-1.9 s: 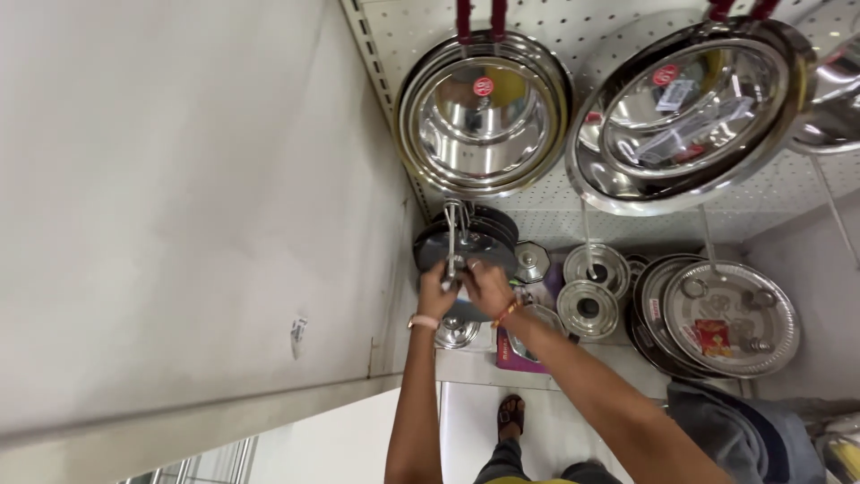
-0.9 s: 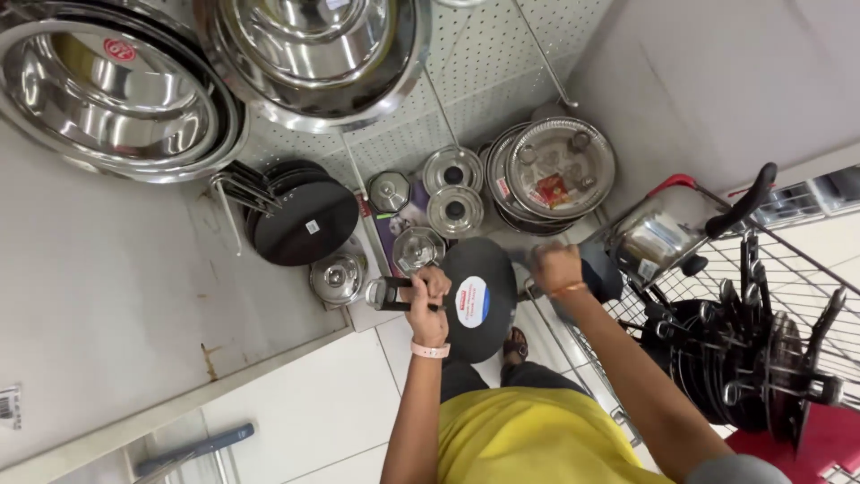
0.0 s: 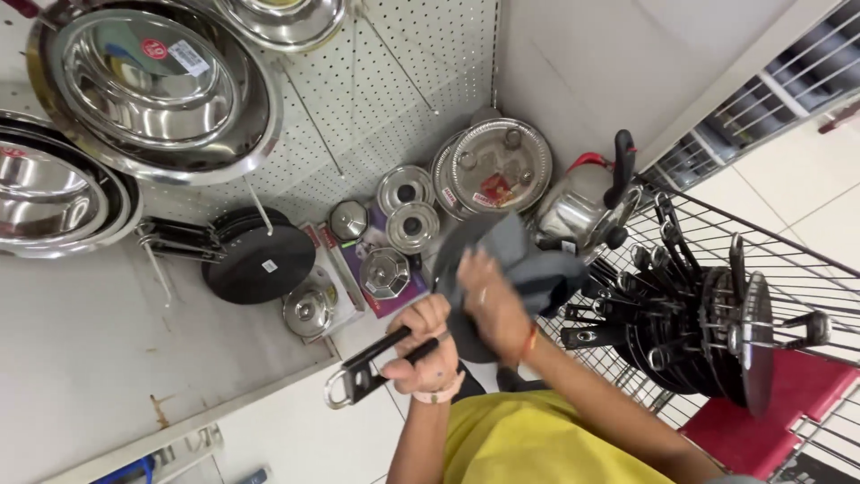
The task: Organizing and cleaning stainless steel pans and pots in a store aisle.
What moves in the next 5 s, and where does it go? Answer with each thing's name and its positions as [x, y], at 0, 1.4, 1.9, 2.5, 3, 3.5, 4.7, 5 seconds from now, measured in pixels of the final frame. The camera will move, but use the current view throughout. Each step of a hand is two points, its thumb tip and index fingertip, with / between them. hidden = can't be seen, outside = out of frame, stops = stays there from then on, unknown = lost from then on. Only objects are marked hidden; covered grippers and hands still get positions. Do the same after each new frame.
flat black pan with oval sticker: [464, 289] [514, 343] [499, 299] [479, 256] [487, 307] [489, 309] [357, 361] [308, 325]
grey cleaning cloth: [527, 269] [527, 263] [557, 257] [520, 304] [527, 253] [536, 256] [484, 266] [484, 266]
left hand: [385, 379]/[419, 340] [428, 325]/[463, 322] [372, 376]/[413, 332] [530, 363]/[512, 328] [483, 422]/[485, 363] [432, 412]/[455, 354] [304, 308]/[311, 293] [264, 309]/[261, 297]
right hand: [468, 301]/[459, 270] [518, 304]/[496, 286] [550, 283]/[550, 277] [534, 313]/[516, 319] [505, 261]/[501, 232] [523, 316]/[523, 283] [324, 311]/[310, 299] [278, 297]/[272, 295]

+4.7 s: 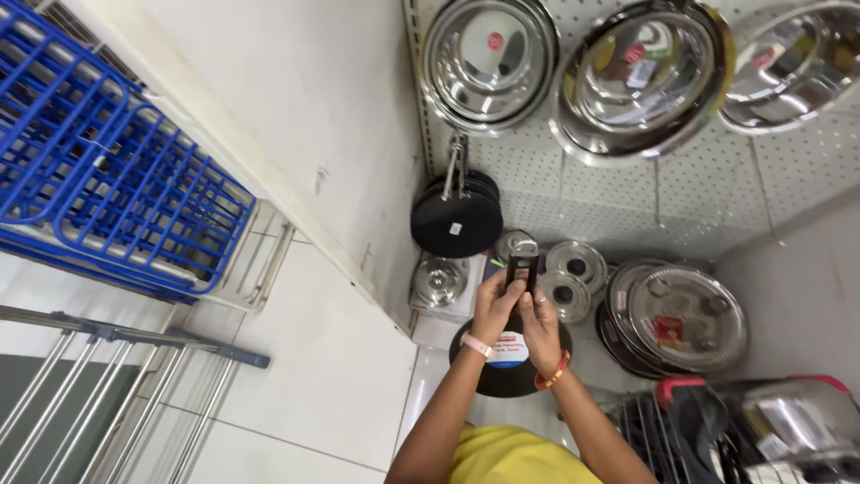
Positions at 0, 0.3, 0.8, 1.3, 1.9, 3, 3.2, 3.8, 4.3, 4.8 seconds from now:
flat black pan with oval sticker: [508, 352] [469, 289] [445, 265] [444, 255] [446, 237] [455, 215] [458, 218] [443, 219] stops
left hand: [520, 281]/[527, 275] [461, 250]/[463, 241] [443, 214]/[446, 210] [443, 213]/[445, 209] [444, 191]/[445, 189] [457, 184]/[456, 181] [459, 188]/[456, 184] [464, 265]/[463, 256] [570, 392]/[573, 380] outside
right hand: [525, 296]/[519, 278] [475, 252]/[468, 245] [451, 210]/[445, 212] [450, 211]/[450, 213] [454, 193]/[455, 197] [468, 191]/[467, 189] [468, 191]/[471, 195] [492, 275]/[490, 275] [577, 413]/[573, 406] outside

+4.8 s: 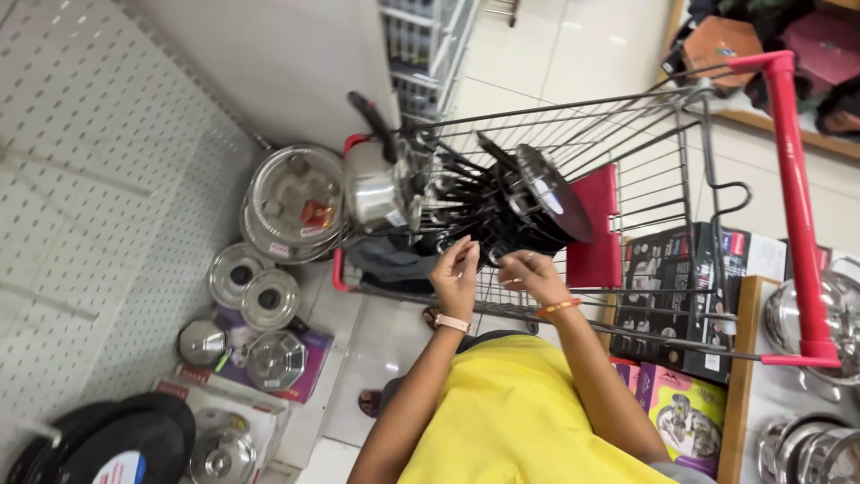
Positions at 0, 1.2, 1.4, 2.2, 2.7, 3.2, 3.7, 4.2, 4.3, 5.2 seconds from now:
flat black pan with oval sticker: [554, 192] [568, 216] [575, 196] [411, 290] [309, 349] [279, 347] [259, 347] [216, 352] [206, 352] [196, 357]
left hand: [474, 249]/[470, 237] [569, 141]/[562, 147] [560, 123]/[555, 145] [259, 289]/[274, 282] [148, 437]/[155, 421] [141, 381]/[159, 384] [131, 367]/[146, 368] [97, 367]/[113, 364] [94, 368]/[109, 366] [114, 364]/[123, 363]
right hand: [508, 260]/[500, 261] [559, 178]/[548, 151] [557, 164]/[549, 124] [322, 289]/[294, 261] [202, 381]/[180, 372] [174, 363]/[161, 355] [161, 352]/[153, 348] [134, 349]/[119, 338] [135, 349]/[112, 343] [147, 346]/[134, 339]

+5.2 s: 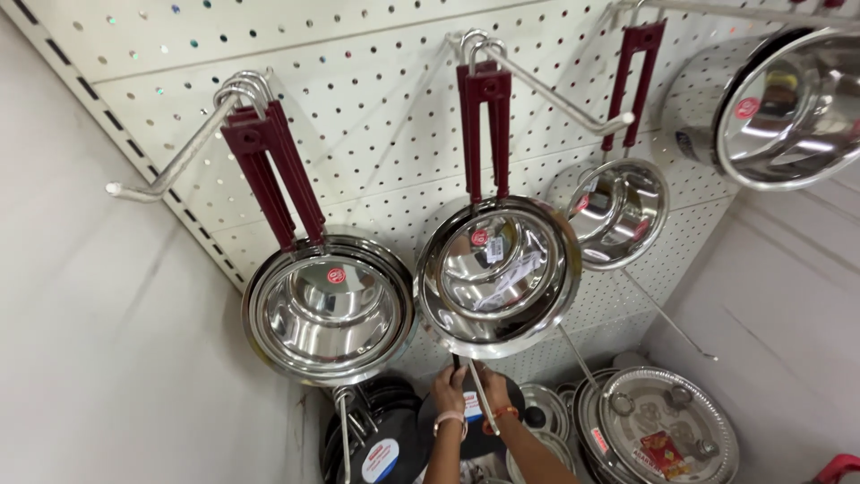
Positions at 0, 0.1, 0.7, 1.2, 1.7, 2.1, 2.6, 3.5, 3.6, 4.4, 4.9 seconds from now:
flat black pan with oval sticker: [469, 407] [470, 412] [443, 354] stops
flat black pan with oval sticker: outside outside outside outside outside outside outside outside outside [513, 475] [476, 424]
left hand: [463, 364]/[460, 367] [463, 374]/[462, 374] [495, 453]/[485, 436] outside outside outside outside outside outside [489, 420]/[486, 414] [474, 375]/[471, 375]
right hand: [479, 373]/[475, 360] [479, 382]/[474, 363] [509, 446]/[508, 436] outside outside outside outside outside outside [495, 397]/[498, 399] [477, 360]/[478, 371]

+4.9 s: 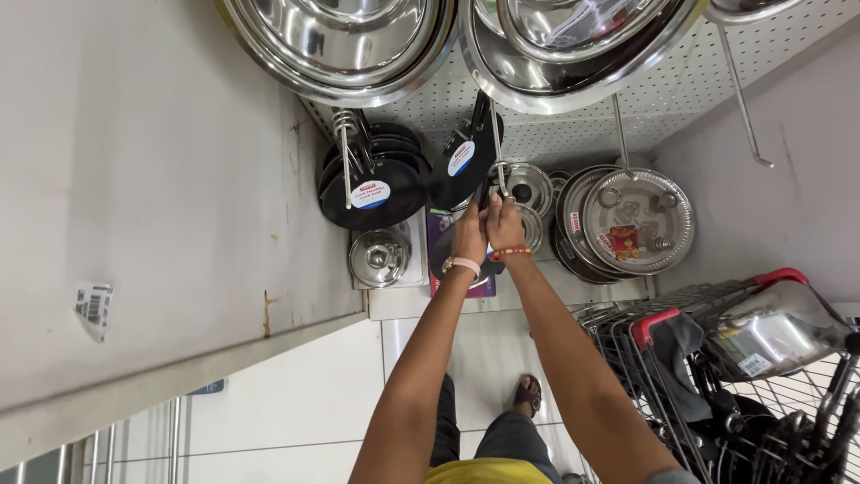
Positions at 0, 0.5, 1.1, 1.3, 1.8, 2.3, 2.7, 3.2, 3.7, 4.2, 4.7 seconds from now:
flat black pan with oval sticker: [470, 255] [478, 213] [477, 192] [479, 193] [469, 191] [452, 160] stops
left hand: [486, 211]/[482, 209] [476, 166]/[478, 157] [474, 153]/[482, 146] [473, 156]/[481, 146] [465, 168]/[462, 160] [508, 267]/[501, 248] [583, 363]/[591, 339] outside outside outside outside
right hand: [494, 195]/[492, 206] [488, 150]/[483, 165] [489, 139]/[492, 155] [489, 143]/[491, 155] [496, 170]/[497, 166] [524, 258]/[524, 251] [599, 356]/[604, 343] outside outside outside outside

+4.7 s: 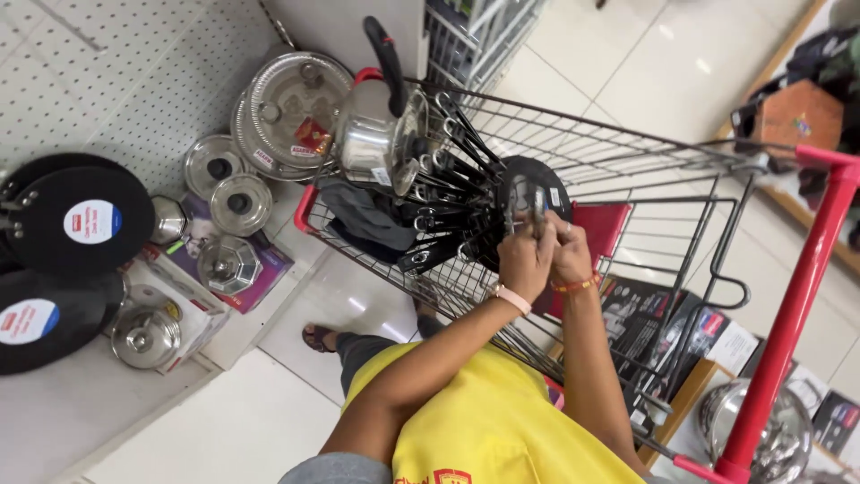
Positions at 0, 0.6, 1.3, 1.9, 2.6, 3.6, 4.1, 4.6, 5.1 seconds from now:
flat black pan with oval sticker: [532, 208] [409, 333] [225, 348] [157, 296] [103, 258] [40, 215] [29, 204] [50, 212] [62, 238]
left hand: [552, 224]/[547, 231] [304, 315]/[349, 324] [61, 360]/[110, 333] [44, 273]/[86, 263] outside/[35, 222] outside outside/[0, 181] [23, 195]/[26, 190] [75, 255]/[51, 249]
right hand: [533, 235]/[531, 215] [381, 298]/[374, 251] [186, 306]/[174, 295] [99, 263]/[98, 262] [65, 222]/[63, 220] [22, 177]/[26, 178] [18, 177]/[23, 180] [47, 184]/[50, 186] [139, 233]/[143, 236]

